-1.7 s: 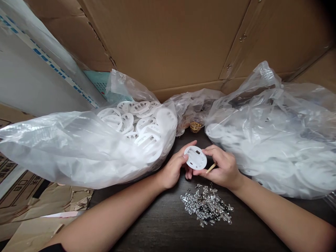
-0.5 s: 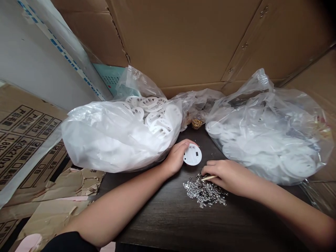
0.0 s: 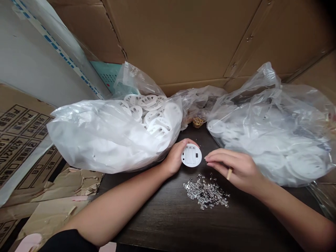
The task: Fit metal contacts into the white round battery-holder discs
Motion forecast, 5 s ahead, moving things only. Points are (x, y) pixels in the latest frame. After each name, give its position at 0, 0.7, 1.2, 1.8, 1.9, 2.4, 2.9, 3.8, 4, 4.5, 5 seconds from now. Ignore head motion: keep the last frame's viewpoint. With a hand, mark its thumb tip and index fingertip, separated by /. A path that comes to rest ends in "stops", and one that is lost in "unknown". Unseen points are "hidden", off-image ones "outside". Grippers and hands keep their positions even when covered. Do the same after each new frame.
white round battery-holder disc: (192, 155) (192, 155) (192, 155) (193, 155) (193, 155) (195, 156) (196, 157) (197, 159) (198, 160) (197, 159) (202, 158)
thin wooden stick: (229, 174) (221, 154) (219, 155) (222, 151) (222, 150) (218, 152) (217, 154) (206, 163) (208, 158) (207, 155) (218, 120)
small metal contact: (206, 162) (198, 147) (199, 146) (200, 145) (200, 145) (194, 145) (193, 147) hidden hidden (193, 151) hidden
left hand: (188, 137)/(198, 148) (183, 134)/(198, 152) (184, 135)/(199, 151) (185, 135)/(200, 151) (184, 134)/(200, 150) (185, 134)/(203, 151) (185, 136)/(205, 152) (189, 138)/(205, 154) (189, 139)/(206, 155) (185, 136)/(205, 148) (197, 143)/(204, 151)
right hand: (212, 166)/(207, 162) (200, 151)/(199, 148) (202, 150)/(199, 146) (203, 147)/(199, 144) (202, 147)/(199, 145) (199, 148)/(195, 145) (196, 151)/(194, 148) (198, 154)/(193, 153) (197, 153)/(194, 155) (194, 154)/(189, 145) (210, 110)/(213, 133)

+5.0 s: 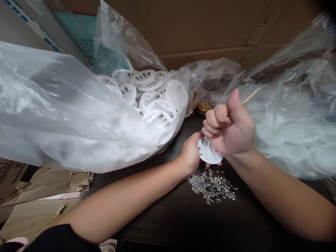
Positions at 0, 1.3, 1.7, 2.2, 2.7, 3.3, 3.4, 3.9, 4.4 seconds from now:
thin wooden stick: (244, 102) (245, 108) (240, 110) (240, 109) (242, 113) (239, 109) (239, 110) (244, 108) (245, 109)
left hand: (204, 134)/(212, 143) (199, 128)/(216, 148) (197, 126)/(216, 149) (196, 126)/(216, 147) (196, 126)/(216, 148) (198, 126)/(218, 151) (198, 126)/(218, 152) (196, 125)/(221, 145) (198, 125)/(218, 146)
right hand: (235, 86)/(232, 121) (226, 102)/(231, 128) (219, 105)/(227, 130) (219, 104)/(227, 126) (219, 107)/(228, 131) (218, 109)/(228, 129) (217, 110)/(228, 130) (224, 107)/(233, 128) (225, 105)/(234, 127)

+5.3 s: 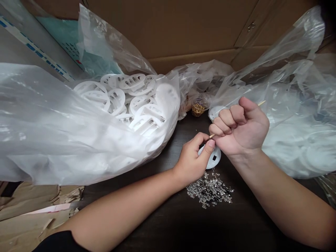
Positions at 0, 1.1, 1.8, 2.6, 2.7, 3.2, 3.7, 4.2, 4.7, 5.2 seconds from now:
white round battery-holder disc: (211, 156) (206, 151) (195, 144) (196, 146) (196, 146) (196, 146) (196, 145) (197, 147) (199, 150) (197, 152)
thin wooden stick: (238, 119) (233, 139) (218, 160) (223, 157) (225, 156) (220, 158) (225, 156) (249, 151) (226, 141) (220, 148)
small metal contact: hidden hidden hidden hidden hidden hidden (209, 153) (218, 141) (196, 139) (193, 142)
left hand: (214, 142)/(212, 147) (199, 127)/(217, 140) (182, 123)/(200, 132) (184, 125)/(201, 134) (184, 125)/(201, 134) (184, 124)/(201, 134) (185, 125)/(201, 134) (186, 125)/(203, 136) (187, 127)/(205, 138) (187, 128)/(200, 140)
right hand: (242, 94)/(245, 124) (218, 135)/(213, 135) (212, 155)/(205, 152) (217, 152)/(208, 149) (219, 151)/(208, 147) (216, 152)/(210, 152) (215, 152)/(209, 146) (222, 144)/(223, 141) (199, 139)/(197, 137) (197, 143)/(196, 146)

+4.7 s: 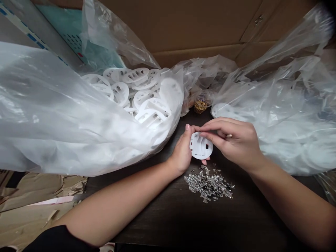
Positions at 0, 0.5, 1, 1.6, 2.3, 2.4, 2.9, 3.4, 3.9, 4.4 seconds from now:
thin wooden stick: (229, 136) (223, 143) (225, 145) (223, 145) (215, 151) (218, 150) (209, 157) (219, 144) (240, 100) (232, 107)
left hand: (190, 123)/(208, 134) (190, 123)/(203, 135) (188, 122)/(202, 135) (189, 123)/(201, 136) (189, 123)/(202, 136) (189, 123)/(202, 137) (189, 123)/(201, 138) (187, 122)/(201, 137) (186, 121)/(205, 135) (186, 123)/(205, 137)
right hand: (202, 134)/(201, 132) (200, 139)/(199, 141) (200, 138)/(198, 138) (200, 138)/(199, 134) (201, 140)/(198, 137) (202, 139)/(199, 136) (201, 142)/(198, 137) (201, 139)/(197, 138) (229, 84)/(227, 125) (219, 93)/(219, 128)

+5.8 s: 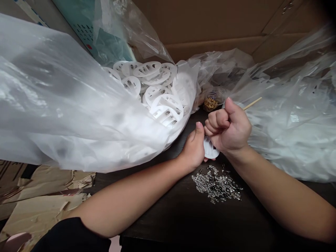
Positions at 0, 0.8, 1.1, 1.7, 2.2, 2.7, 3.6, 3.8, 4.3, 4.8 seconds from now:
white round battery-holder disc: (211, 148) (210, 148) (211, 149) (216, 153) (214, 156) (210, 152) (210, 150) (211, 149) (215, 144) (214, 146)
thin wooden stick: (247, 106) (250, 109) (249, 112) (291, 99) (270, 104) (254, 104) (245, 109) (244, 106) (260, 101) (258, 105)
small metal contact: hidden hidden hidden (215, 143) (214, 145) (209, 143) (208, 142) hidden hidden hidden
left hand: (199, 121)/(215, 143) (198, 121)/(211, 143) (199, 122)/(210, 140) (197, 126)/(217, 148) (194, 125)/(229, 137) (196, 122)/(224, 139) (196, 122)/(216, 144) (196, 122)/(219, 140) (201, 119)/(220, 136) (202, 120)/(216, 143)
right hand: (228, 96)/(231, 128) (236, 96)/(235, 128) (227, 101)/(229, 131) (272, 85)/(268, 125) (244, 93)/(252, 129) (234, 97)/(240, 127) (225, 101)/(232, 131) (229, 92)/(229, 126) (247, 88)/(241, 123) (241, 95)/(240, 124)

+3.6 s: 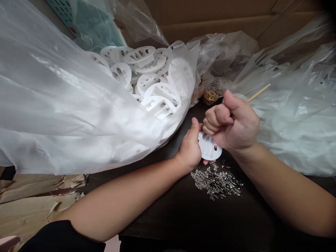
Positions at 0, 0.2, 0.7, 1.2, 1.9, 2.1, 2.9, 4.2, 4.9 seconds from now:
white round battery-holder disc: (209, 146) (210, 144) (215, 139) (214, 141) (213, 143) (214, 142) (215, 144) stops
thin wooden stick: (251, 99) (250, 94) (269, 89) (265, 94) (260, 99) (266, 95) (261, 95) (261, 96) (258, 98)
left hand: (194, 116)/(216, 139) (195, 115)/(219, 134) (200, 113)/(220, 130) (201, 113)/(216, 138) (200, 112)/(214, 137) (200, 113)/(216, 138) (203, 115)/(216, 138) stops
right hand: (227, 90)/(234, 124) (233, 78)/(231, 118) (254, 73)/(244, 115) (246, 82)/(243, 117) (236, 87)/(238, 119) (241, 85)/(243, 116) (237, 88)/(242, 117) (236, 88)/(240, 118) (233, 88)/(237, 119)

